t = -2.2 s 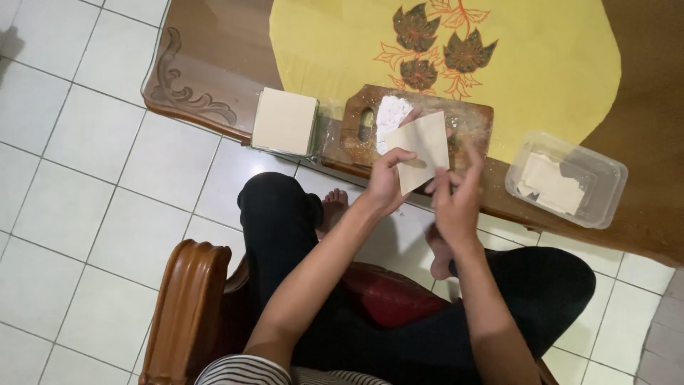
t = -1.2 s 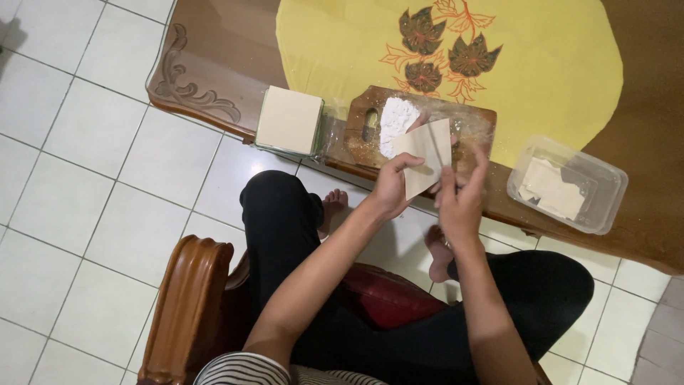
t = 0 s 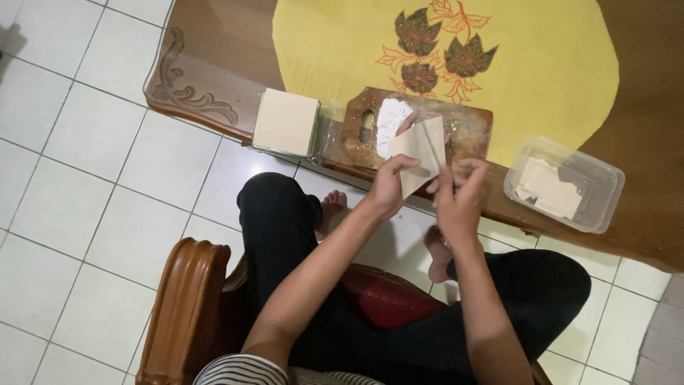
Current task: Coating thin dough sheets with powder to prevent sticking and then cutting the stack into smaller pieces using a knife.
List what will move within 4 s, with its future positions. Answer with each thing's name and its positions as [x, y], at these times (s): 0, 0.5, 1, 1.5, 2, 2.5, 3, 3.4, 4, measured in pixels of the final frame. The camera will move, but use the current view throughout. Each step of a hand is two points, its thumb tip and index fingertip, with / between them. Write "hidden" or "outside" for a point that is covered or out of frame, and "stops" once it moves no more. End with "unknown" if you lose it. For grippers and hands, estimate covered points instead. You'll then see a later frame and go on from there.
right hand: [446, 166]/[458, 160] [454, 164]/[467, 156] [454, 164]/[469, 156] [454, 164]/[469, 151] [456, 163]/[470, 151] [441, 168]/[456, 151] [440, 168]/[457, 149] [440, 167]/[457, 150] [456, 162]/[472, 147]

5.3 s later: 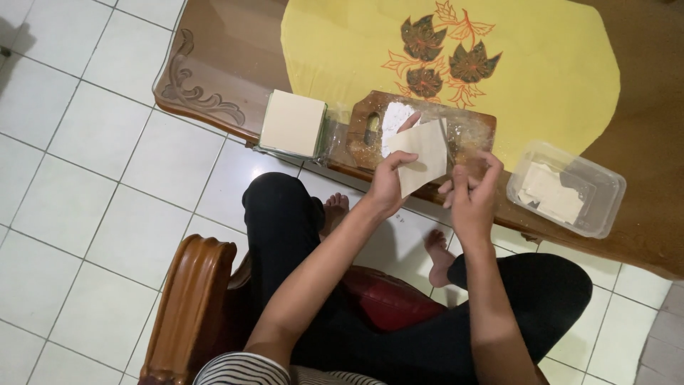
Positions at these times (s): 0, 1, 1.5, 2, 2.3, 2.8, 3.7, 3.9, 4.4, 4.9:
dark-handled kitchen knife: [452, 163] [440, 167] [450, 163] [452, 163] [429, 169] [444, 164] [450, 161] [431, 169] [440, 166] [431, 168]
left hand: [419, 143]/[435, 135] [417, 143]/[440, 131] [414, 142]/[435, 133] [416, 142]/[436, 129] [415, 158]/[435, 150] [416, 143]/[436, 131] [417, 143]/[433, 127] [416, 158]/[433, 148] [419, 141]/[436, 127] [416, 155]/[434, 143]
right hand: [463, 168]/[478, 151] [447, 171]/[464, 153] [458, 165]/[472, 150] [462, 165]/[469, 156] [436, 169]/[454, 152] [451, 165]/[471, 150] [461, 163]/[476, 152] [438, 170]/[454, 153] [447, 168]/[461, 154] [439, 170]/[452, 154]

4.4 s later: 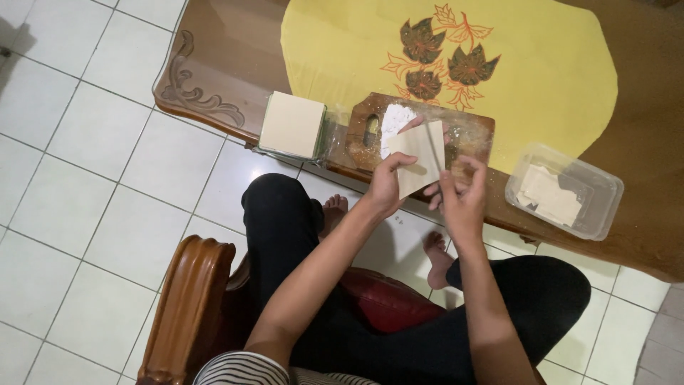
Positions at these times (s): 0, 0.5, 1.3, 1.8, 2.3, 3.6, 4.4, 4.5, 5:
dark-handled kitchen knife: [439, 168] [430, 170] [429, 172] [432, 170] [454, 162] [436, 170] [450, 163] [443, 168] [425, 172]
left hand: [419, 143]/[436, 129] [415, 157]/[434, 146] [416, 156]/[434, 145] [415, 153]/[430, 144] [416, 141]/[434, 129] [419, 160]/[427, 120] [414, 137]/[433, 127] [415, 137]/[436, 127] [416, 150]/[431, 126]
right hand: [447, 170]/[460, 157] [438, 172]/[451, 156] [438, 174]/[451, 157] [441, 172]/[458, 155] [462, 165]/[480, 150] [441, 170]/[457, 152] [460, 164]/[469, 151] [451, 168]/[460, 153] [432, 176]/[448, 158]

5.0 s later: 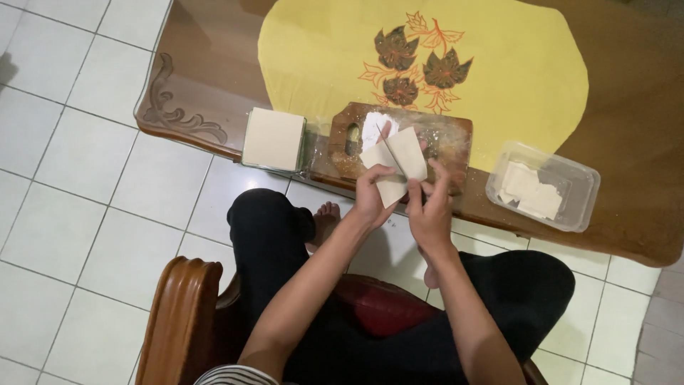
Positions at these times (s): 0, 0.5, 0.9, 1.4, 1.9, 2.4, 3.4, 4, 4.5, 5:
dark-handled kitchen knife: [406, 176] [413, 176] [415, 171] [425, 164] [403, 176] [421, 169] [407, 177] [430, 170] [406, 175] [430, 165]
left hand: [394, 157]/[408, 132] [396, 168]/[413, 131] [393, 168]/[403, 121] [382, 162]/[394, 131] [391, 164]/[393, 111] [383, 157]/[391, 124] [386, 163]/[394, 116] [389, 162]/[394, 118] [393, 161]/[398, 114] [383, 155]/[393, 126]
right hand: [413, 180]/[427, 162] [420, 176]/[431, 159] [422, 173]/[434, 156] [436, 171]/[445, 154] [412, 182]/[424, 166] [428, 170]/[442, 153] [417, 179]/[430, 160] [437, 169]/[452, 151] [413, 179]/[425, 161] [436, 165]/[452, 148]

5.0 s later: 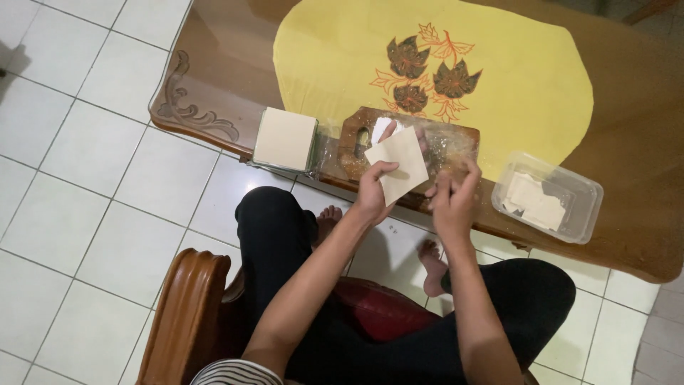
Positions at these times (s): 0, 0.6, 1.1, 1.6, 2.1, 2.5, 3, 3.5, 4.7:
dark-handled kitchen knife: [439, 171] [425, 178] [441, 169] [410, 181] [438, 171] stops
right hand: [445, 171]/[461, 156] [434, 180]/[441, 162] [452, 173]/[463, 160] [418, 185]/[444, 160] [444, 176]/[466, 153] [441, 179]/[460, 156] [446, 176]/[468, 154] [444, 176]/[466, 155] [443, 177]/[460, 161]

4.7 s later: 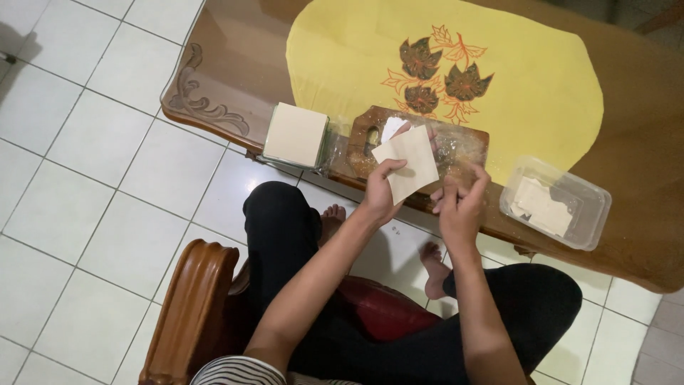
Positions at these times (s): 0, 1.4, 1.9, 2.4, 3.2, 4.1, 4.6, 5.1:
dark-handled kitchen knife: [445, 174] [419, 184] [435, 177] [437, 175] [429, 178] [439, 174] stops
right hand: [453, 179]/[471, 163] [426, 186]/[443, 169] [441, 179]/[456, 164] [446, 174]/[459, 162] [437, 179]/[451, 164] [448, 176]/[463, 162] stops

